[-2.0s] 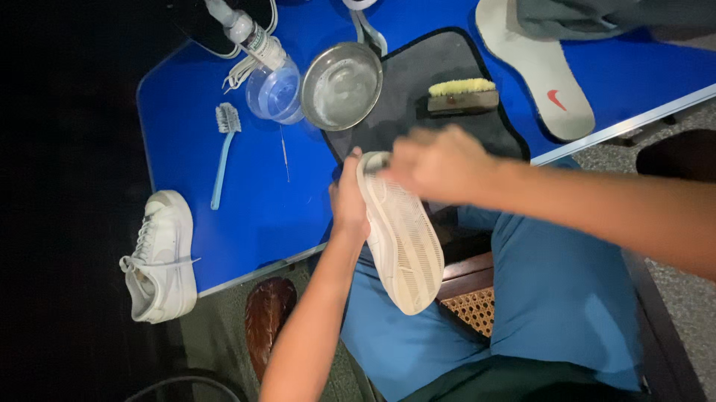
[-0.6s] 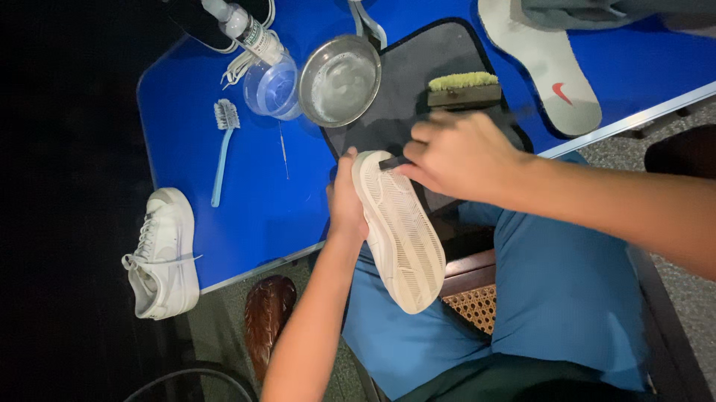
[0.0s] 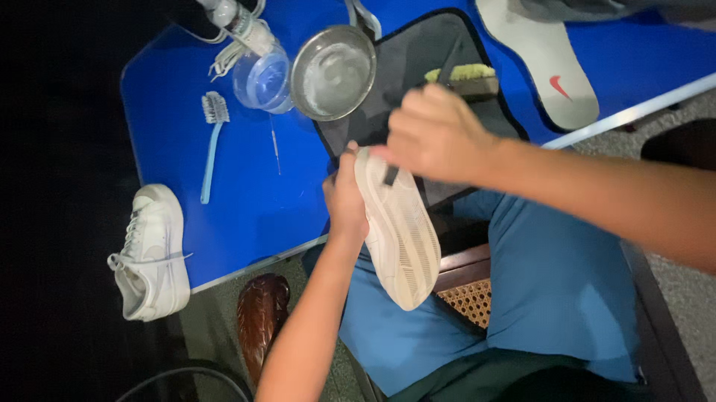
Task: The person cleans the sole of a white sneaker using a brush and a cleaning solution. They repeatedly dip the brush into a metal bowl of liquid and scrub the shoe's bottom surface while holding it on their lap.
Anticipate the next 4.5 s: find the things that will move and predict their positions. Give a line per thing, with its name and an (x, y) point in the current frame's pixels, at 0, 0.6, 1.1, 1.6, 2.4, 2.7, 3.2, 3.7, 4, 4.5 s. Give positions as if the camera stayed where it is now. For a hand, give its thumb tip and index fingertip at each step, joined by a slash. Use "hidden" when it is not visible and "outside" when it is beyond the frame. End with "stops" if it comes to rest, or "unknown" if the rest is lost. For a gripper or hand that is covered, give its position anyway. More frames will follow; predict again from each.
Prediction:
thin black brush: (425, 112) (429, 104) (426, 109) (425, 107) (429, 109) (430, 99) (436, 108) (426, 132) (430, 110) (434, 109)
right hand: (369, 153)/(407, 151) (365, 147)/(406, 146) (366, 147)/(404, 150) (370, 144)/(410, 143) (370, 149)/(413, 141) (369, 150)/(414, 141) (374, 142)/(415, 144) (373, 162)/(414, 164) (374, 151)/(414, 150) (369, 150)/(413, 144)

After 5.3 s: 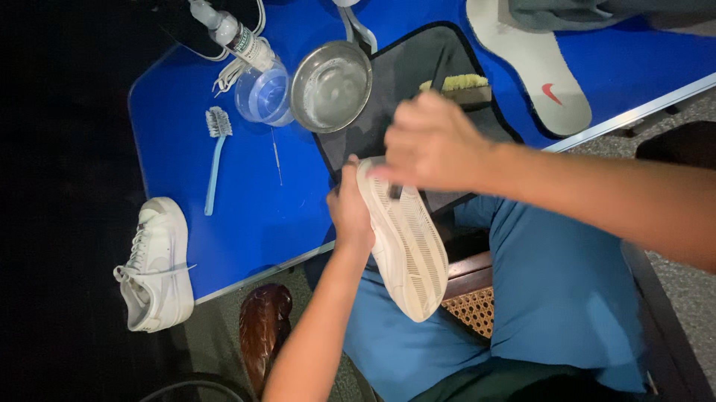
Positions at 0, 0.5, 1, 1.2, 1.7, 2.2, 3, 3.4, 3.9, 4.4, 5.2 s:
white sneaker: (404, 239) (403, 240) (403, 240) (402, 237) (388, 216) (390, 210) stops
thin black brush: (422, 123) (421, 128) (426, 114) (425, 145) (433, 140) (426, 146) (445, 164) (446, 192) (451, 132) (443, 144) (448, 140)
left hand: (361, 155)/(372, 174) (362, 157)/(372, 176) (365, 155)/(374, 174) (361, 157)/(370, 172) (327, 130)/(360, 133) (341, 133)/(360, 138) (340, 131)/(363, 138) (339, 130)/(360, 136) (342, 132)/(364, 138) (340, 136)/(362, 143) (342, 134)/(360, 143)
right hand: (364, 179)/(403, 164) (366, 180)/(405, 167) (367, 167)/(406, 150) (371, 179)/(408, 169) (389, 159)/(392, 163) (387, 181)/(392, 180) (416, 202)/(422, 199) (421, 222)/(427, 215) (425, 183)/(431, 173) (421, 193)/(428, 180) (420, 190)/(433, 182)

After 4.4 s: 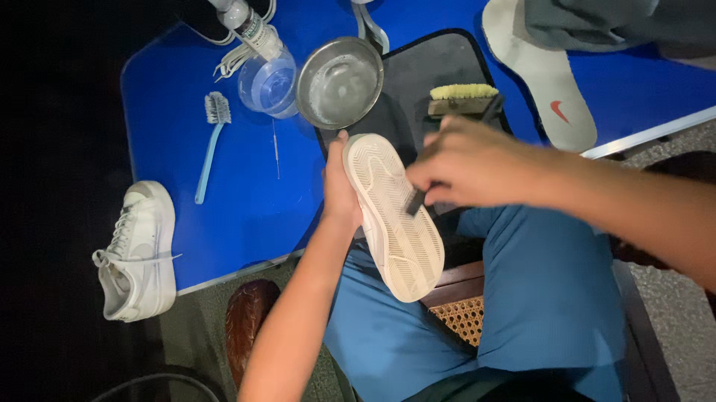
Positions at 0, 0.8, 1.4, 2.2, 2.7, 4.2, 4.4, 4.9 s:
thin black brush: (454, 154) (459, 150) (457, 160) (465, 155) (450, 153) (459, 114) (475, 78) (457, 113)
left hand: (347, 135)/(367, 145) (350, 134)/(366, 145) (348, 131)/(366, 148) (348, 138)/(368, 160) (346, 135)/(367, 158) (343, 139)/(359, 158) (342, 138)/(357, 164) (344, 139)/(363, 157)
right hand: (427, 201)/(436, 189) (426, 198)/(440, 191) (423, 204)/(434, 195) (427, 198)/(442, 192) (416, 204)/(433, 188) (416, 174)/(443, 153) (418, 144)/(443, 123) (401, 166)/(432, 150)

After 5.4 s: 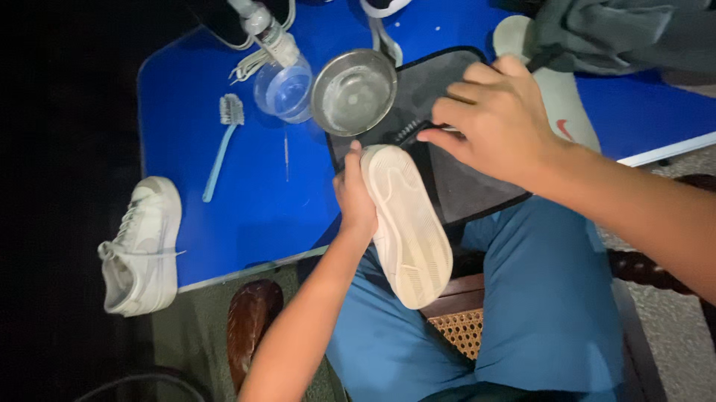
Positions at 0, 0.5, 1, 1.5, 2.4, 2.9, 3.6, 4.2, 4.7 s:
thin black brush: (478, 98) (474, 125) (472, 143) (472, 147) (480, 144) (467, 108) (468, 127) (465, 154) (469, 174)
left hand: (355, 146)/(372, 165) (357, 144)/(375, 162) (358, 144)/(376, 166) (361, 142)/(378, 163) (366, 140)/(383, 161) (358, 142)/(373, 161) (361, 137)/(381, 156) (362, 136)/(379, 149) (359, 132)/(371, 144)
right hand: (410, 153)/(443, 137) (417, 160)/(447, 146) (429, 173)/(456, 159) (421, 175)/(445, 161) (439, 184)/(458, 170) (432, 159)/(439, 155) (431, 181)/(448, 183) (434, 203)/(449, 202) (440, 217)/(464, 210)

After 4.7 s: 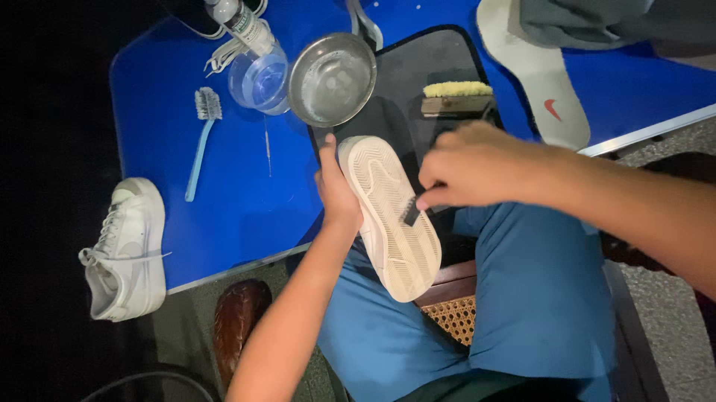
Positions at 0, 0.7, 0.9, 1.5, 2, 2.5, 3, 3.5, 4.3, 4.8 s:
thin black brush: (451, 162) (467, 182) (476, 174) (469, 163) (465, 165) (468, 182) (465, 184) (460, 149) (431, 137) (436, 136)
left hand: (333, 123)/(349, 135) (326, 122)/(340, 134) (326, 120)/(338, 135) (323, 120)/(333, 134) (323, 118)/(338, 134) (325, 123)/(340, 136) (327, 119)/(337, 134) (325, 125)/(342, 138) stops
right hand: (423, 207)/(447, 199) (418, 219)/(464, 200) (424, 224)/(469, 200) (425, 217)/(461, 196) (429, 211)/(463, 190) (427, 214)/(465, 213) (420, 211)/(458, 214) (422, 195)/(455, 184) (396, 180)/(421, 164) (398, 176)/(428, 163)

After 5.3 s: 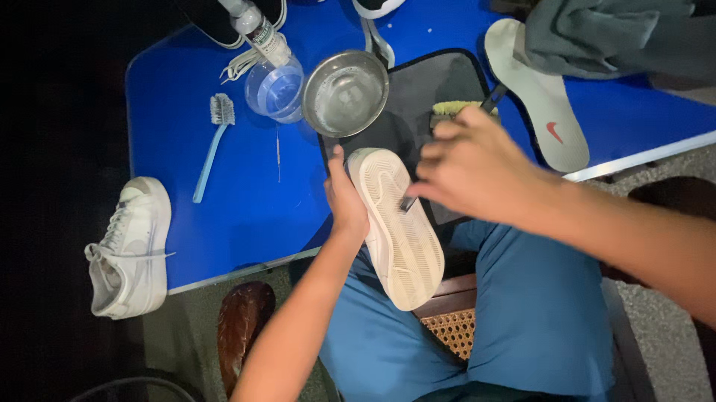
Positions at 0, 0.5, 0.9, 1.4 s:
thin black brush: (453, 147) (452, 149) (462, 136) (453, 155)
left hand: (344, 131)/(355, 148) (336, 149)/(356, 149) (335, 150)/(351, 145) (344, 134)/(357, 147)

